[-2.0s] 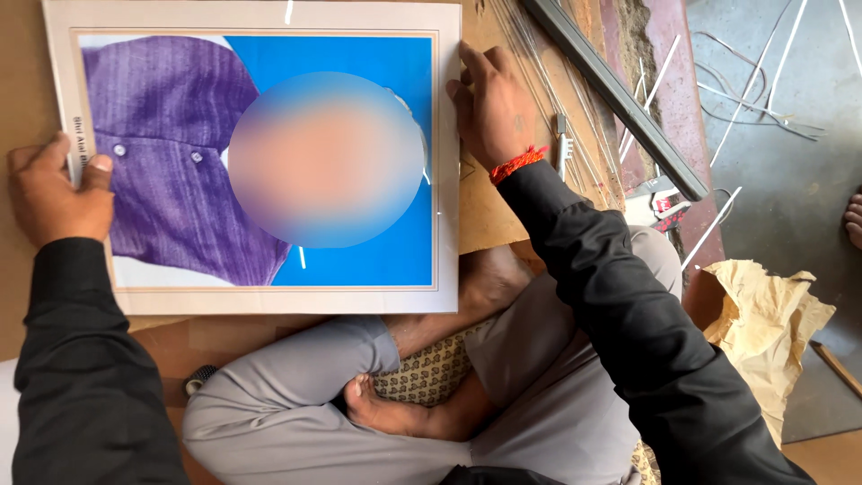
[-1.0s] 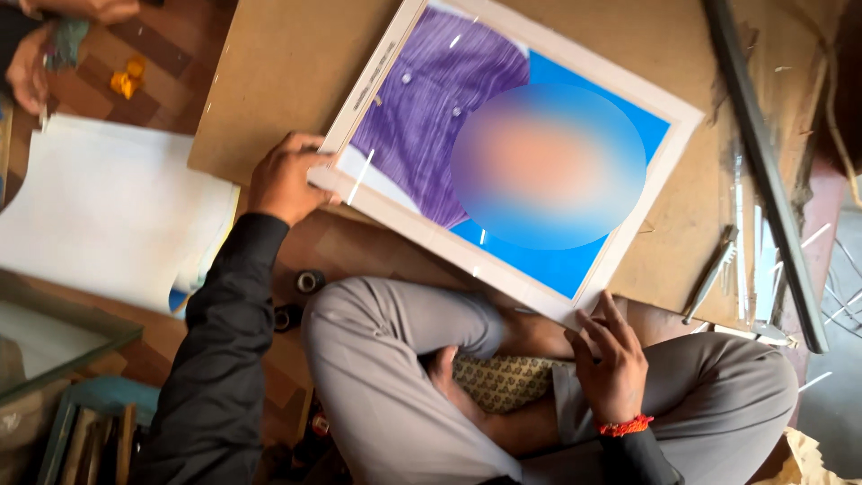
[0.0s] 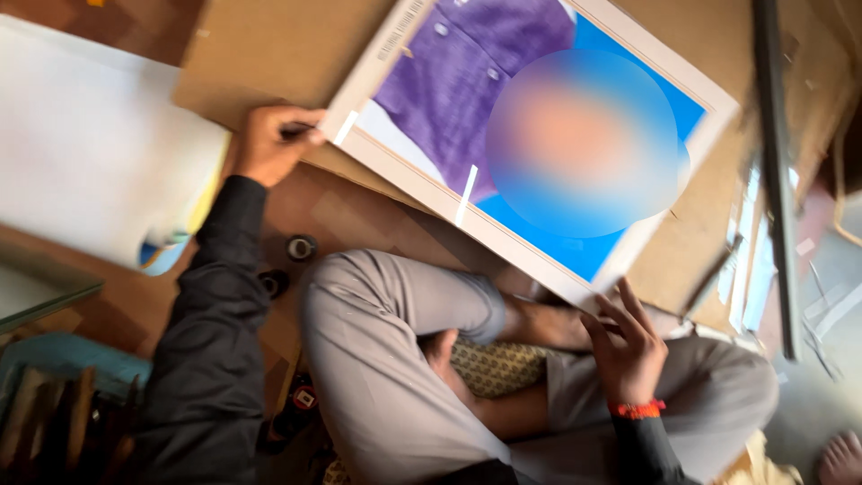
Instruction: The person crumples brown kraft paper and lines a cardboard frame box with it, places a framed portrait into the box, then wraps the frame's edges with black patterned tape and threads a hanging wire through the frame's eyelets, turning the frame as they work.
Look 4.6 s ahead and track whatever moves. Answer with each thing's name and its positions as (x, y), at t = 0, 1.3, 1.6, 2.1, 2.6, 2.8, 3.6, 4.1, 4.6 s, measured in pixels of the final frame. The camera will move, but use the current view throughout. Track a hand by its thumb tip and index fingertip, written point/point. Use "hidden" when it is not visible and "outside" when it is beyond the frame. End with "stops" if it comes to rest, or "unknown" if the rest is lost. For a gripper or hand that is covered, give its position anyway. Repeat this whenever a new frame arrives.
left hand: (327, 134)/(327, 110) outside outside (404, 4)/outside (405, 2)/outside outside outside outside (414, 2)/outside

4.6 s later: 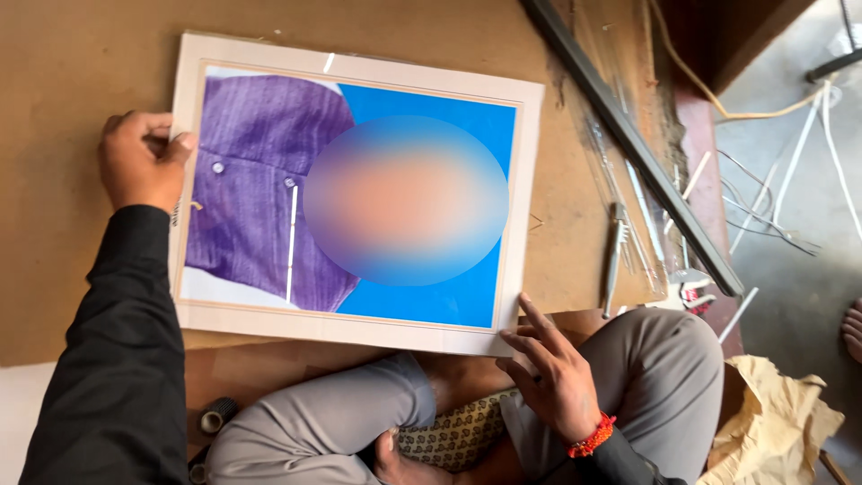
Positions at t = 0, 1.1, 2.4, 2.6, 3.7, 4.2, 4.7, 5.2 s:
framed portrait with blue background: (353, 195) (349, 204) (347, 213) stops
black polka-dot tape roll: (217, 416) (217, 416) (217, 416) (217, 416) outside (448, 442) (549, 389) (542, 368)
dark black tape roll: (199, 470) (199, 470) (199, 470) (196, 463) outside stops
left hand: (191, 138)/(175, 128) (208, 325)/(168, 293) (177, 470)/(147, 484) (225, 458)/(183, 467) outside/(338, 475) outside (132, 335)/(131, 342) (148, 312)/(149, 323)
right hand: (503, 363)/(506, 336) (503, 361)/(504, 335) (514, 324)/(517, 302) (503, 338)/(511, 308) outside (446, 476)/(455, 479) (549, 395)/(539, 374) (552, 380)/(532, 348)

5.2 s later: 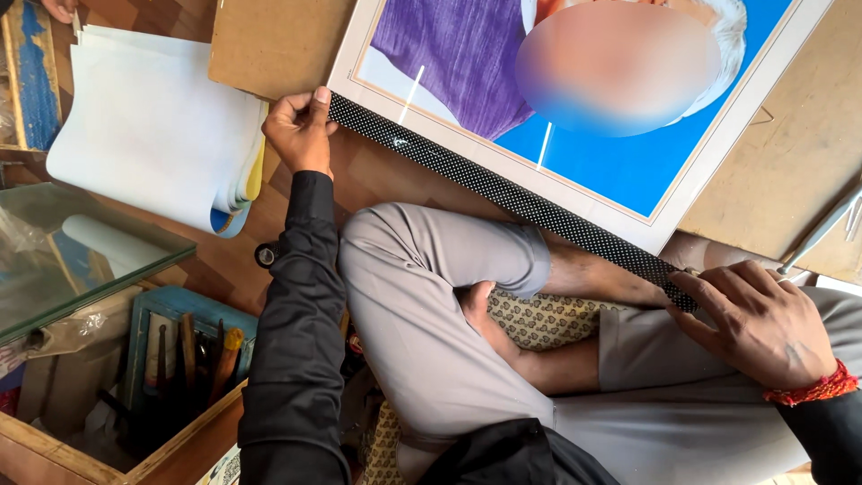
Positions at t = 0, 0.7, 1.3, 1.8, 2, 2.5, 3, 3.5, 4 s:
framed portrait with blue background: (566, 61) (566, 61) (566, 61) (566, 61) (566, 61) (566, 61) (529, 89) (536, 90) (522, 122)
black polka-dot tape roll: (684, 290) (691, 290) (688, 288) (689, 282) (687, 282) (689, 287) (683, 282) (718, 279) (710, 264)
left hand: (324, 83)/(321, 96) (320, 83)/(311, 92) (320, 84)/(307, 95) (416, 130)/(377, 69) (508, 170)/(512, 116) (656, 246)/(680, 199) (369, 118)/(344, 68) (394, 174)/(361, 128) (389, 172)/(360, 124)
right hand: (679, 310)/(677, 270) (688, 314)/(667, 261) (688, 313)/(662, 260) (688, 307)/(656, 257) (685, 306)/(656, 258) (684, 309)/(657, 260) (685, 307)/(664, 256) (728, 304)/(718, 260) (676, 258)/(689, 236)

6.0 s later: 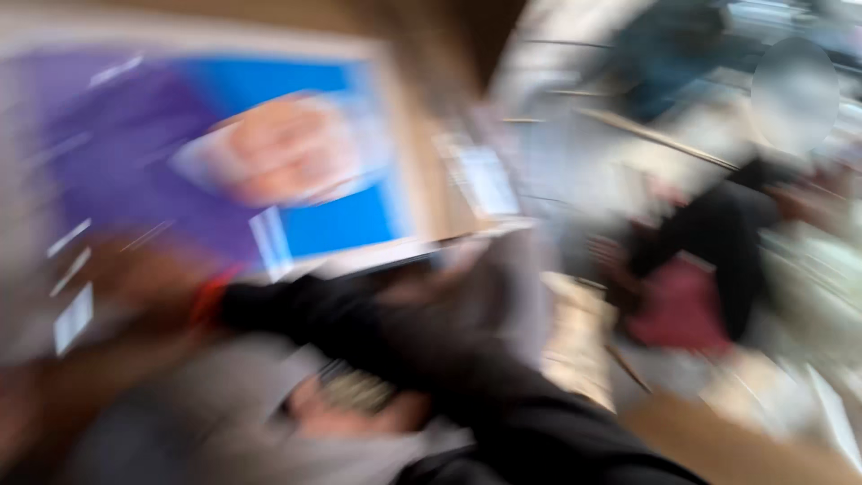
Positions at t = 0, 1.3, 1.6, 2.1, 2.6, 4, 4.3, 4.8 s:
framed portrait with blue background: (215, 162) (242, 195) (236, 191) (248, 196) (237, 175) (394, 69) (479, 118) (422, 291)
black polka-dot tape roll: hidden (432, 264) (416, 274) (386, 291) (407, 286) hidden hidden (83, 213)
left hand: (61, 299)/(35, 273) (43, 321)/outside (32, 323)/outside (21, 317)/outside (30, 315)/outside (496, 339)/(464, 316) (209, 381)/outside (187, 437)/(138, 382)
right hand: (121, 341)/(30, 296) (430, 267)/(390, 224) (380, 268)/(326, 216) (0, 339)/outside (324, 293)/(315, 292) (584, 7)/outside (659, 59)/outside (484, 269)/(451, 230)

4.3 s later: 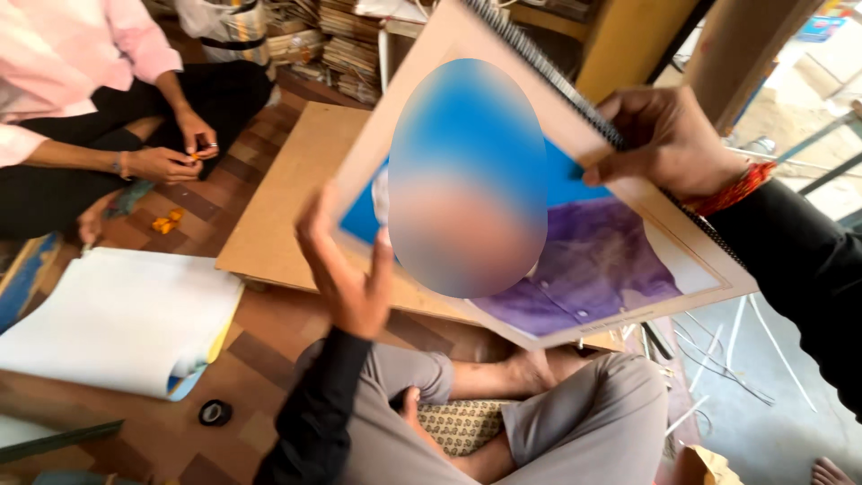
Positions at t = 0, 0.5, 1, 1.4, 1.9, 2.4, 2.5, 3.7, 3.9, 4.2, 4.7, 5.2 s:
framed portrait with blue background: (519, 202) (490, 307) (475, 317) (483, 316) (479, 312) (501, 307) (498, 303) (510, 302) (513, 299) (516, 296) (510, 299) (520, 297)
black polka-dot tape roll: hidden (373, 222) (366, 234) (316, 219) (316, 264) (315, 264) (316, 266) (544, 201) (577, 210) (619, 220) (609, 228) (616, 222)
left hand: (386, 237)/(328, 203) (363, 308)/(357, 290) (331, 237)/(348, 248) (328, 237)/(313, 208) (387, 286)/(305, 245) (390, 283)/(301, 244) (387, 281)/(299, 241) (392, 254)/(358, 234) (389, 251)/(362, 238) (373, 256)/(348, 241) (376, 256)/(363, 261) (368, 253)/(343, 236)
right hand: (593, 178)/(590, 143) (519, 286)/(505, 261) (518, 301)/(505, 273) (518, 304)/(508, 272) (520, 305)/(509, 276) (420, 322)/(411, 253) (383, 289)/(381, 238) (685, 298)/(680, 278) (691, 282)/(672, 265) (696, 281)/(677, 264) (676, 282)/(679, 271) (679, 285)/(732, 274)

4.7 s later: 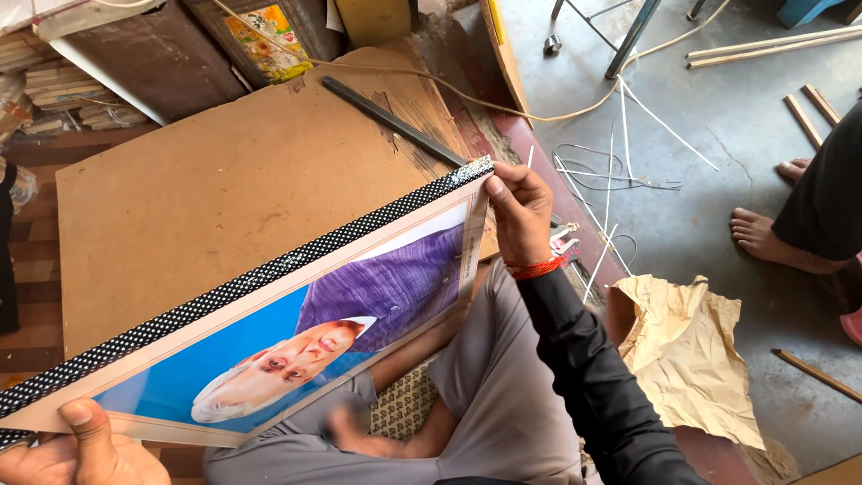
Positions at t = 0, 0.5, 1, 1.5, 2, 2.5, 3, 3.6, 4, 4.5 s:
framed portrait with blue background: (303, 326) (302, 326) (296, 332) (311, 338) (198, 350) (233, 259) (235, 303) (248, 300) (242, 315) (212, 345)
black polka-dot tape roll: (13, 439) outside outside (0, 438) outside outside outside outside outside hidden
left hand: (88, 406)/(105, 400) (82, 405)/(41, 403) (79, 401)/(13, 389) (108, 415)/outside outside outside outside outside outside outside
right hand: (490, 173)/(488, 157) (487, 181)/(528, 140) (499, 186)/(482, 149) (248, 350)/(203, 303) (226, 317)/(218, 262) (332, 223)/(365, 181) (415, 248)/(434, 226) (445, 243)/(462, 219) (432, 241)/(440, 202) (407, 133)/(392, 108)

